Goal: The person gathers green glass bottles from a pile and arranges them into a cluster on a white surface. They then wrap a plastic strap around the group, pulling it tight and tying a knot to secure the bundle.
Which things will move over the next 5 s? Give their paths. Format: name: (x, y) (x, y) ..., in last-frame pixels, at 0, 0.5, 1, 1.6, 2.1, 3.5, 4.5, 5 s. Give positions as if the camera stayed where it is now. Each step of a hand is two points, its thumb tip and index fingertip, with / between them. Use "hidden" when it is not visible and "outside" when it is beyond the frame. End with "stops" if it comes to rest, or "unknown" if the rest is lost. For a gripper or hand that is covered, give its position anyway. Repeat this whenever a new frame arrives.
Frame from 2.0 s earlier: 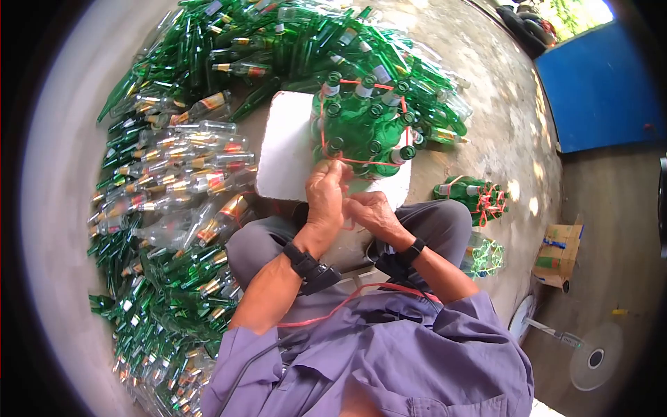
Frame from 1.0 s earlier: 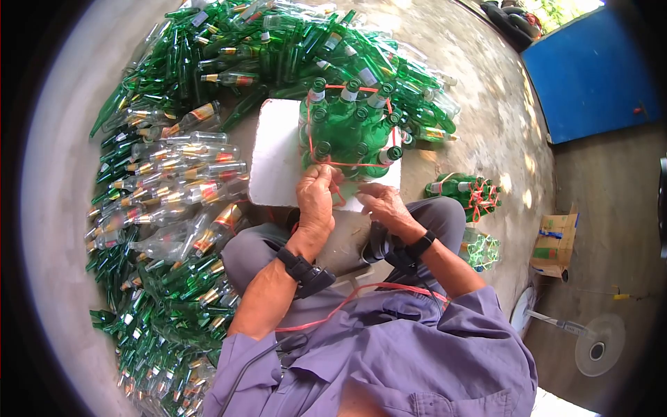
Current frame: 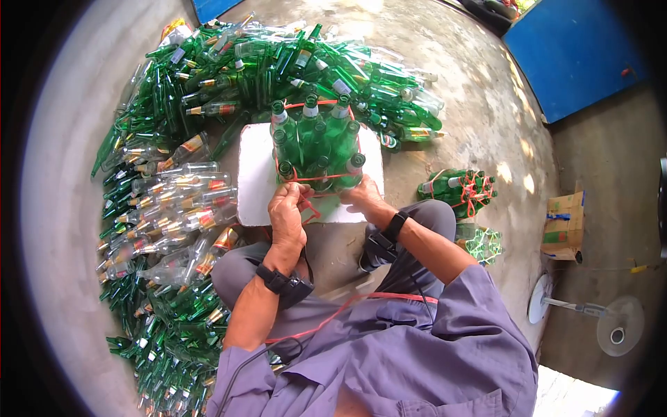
right hand: (340, 194)/(343, 183) (347, 195)/(350, 182) (376, 134)/(375, 128) (349, 142)/(362, 133) (361, 142)/(372, 133) (268, 145)/(278, 137) (260, 143)/(277, 143) (272, 130)/(295, 128)

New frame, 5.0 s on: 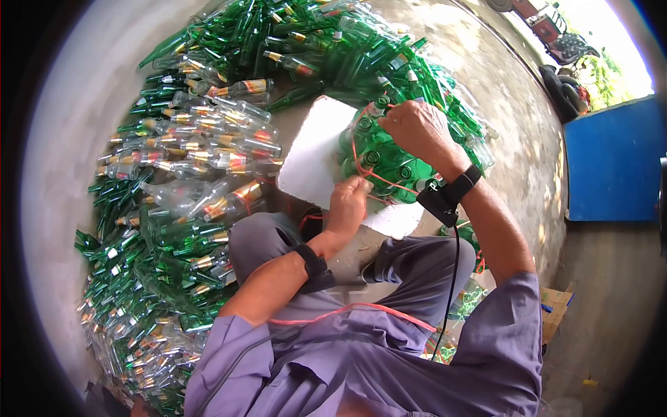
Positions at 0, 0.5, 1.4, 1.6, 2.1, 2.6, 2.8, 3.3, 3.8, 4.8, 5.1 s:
left hand: (369, 186)/(372, 195) (371, 185)/(373, 192) (368, 181)/(371, 183) (366, 182)/(365, 188) (369, 185)/(371, 192) (369, 183)/(375, 188) (369, 182)/(376, 186) (370, 179)/(373, 185) (371, 178)/(375, 182) stops
right hand: (379, 120)/(399, 130) (404, 154)/(416, 150) (408, 156)/(416, 149) (409, 155)/(411, 131) (469, 169)/(474, 161) (458, 187)/(464, 188) (448, 169)/(453, 168) (434, 148)/(436, 141) (435, 149)/(440, 144) (431, 166)/(433, 158) (465, 164)/(472, 155)

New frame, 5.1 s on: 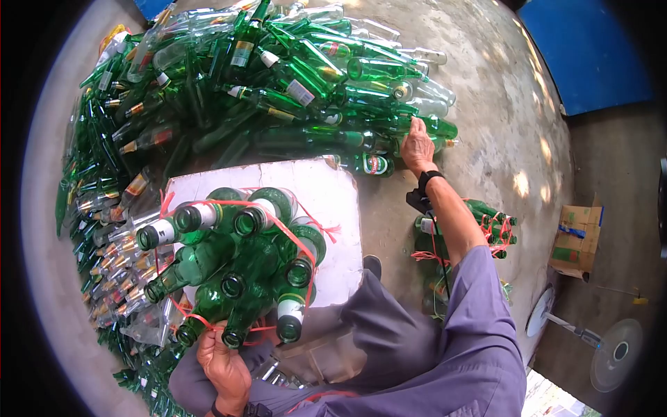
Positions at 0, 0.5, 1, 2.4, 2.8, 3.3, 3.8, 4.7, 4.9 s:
green glass bottle: (423, 126) (423, 127) (444, 130) outside (159, 359) (152, 353) (157, 333) (158, 340) (163, 332)
left hand: (217, 331)/(227, 327) (222, 336)/(218, 317) (217, 332)/(225, 327) (224, 332)/(237, 332) stops
right hand: (408, 135)/(412, 116) (417, 134)/(416, 126) (455, 126)/(461, 122) unknown

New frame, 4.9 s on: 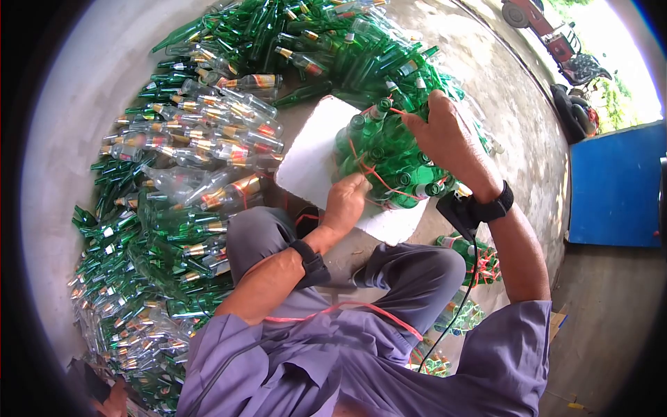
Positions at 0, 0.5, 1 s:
green glass bottle: (397, 137) (396, 141) (378, 136)
right hand: (410, 118)/(434, 118) (407, 130)/(429, 126) (382, 143)/(401, 136)

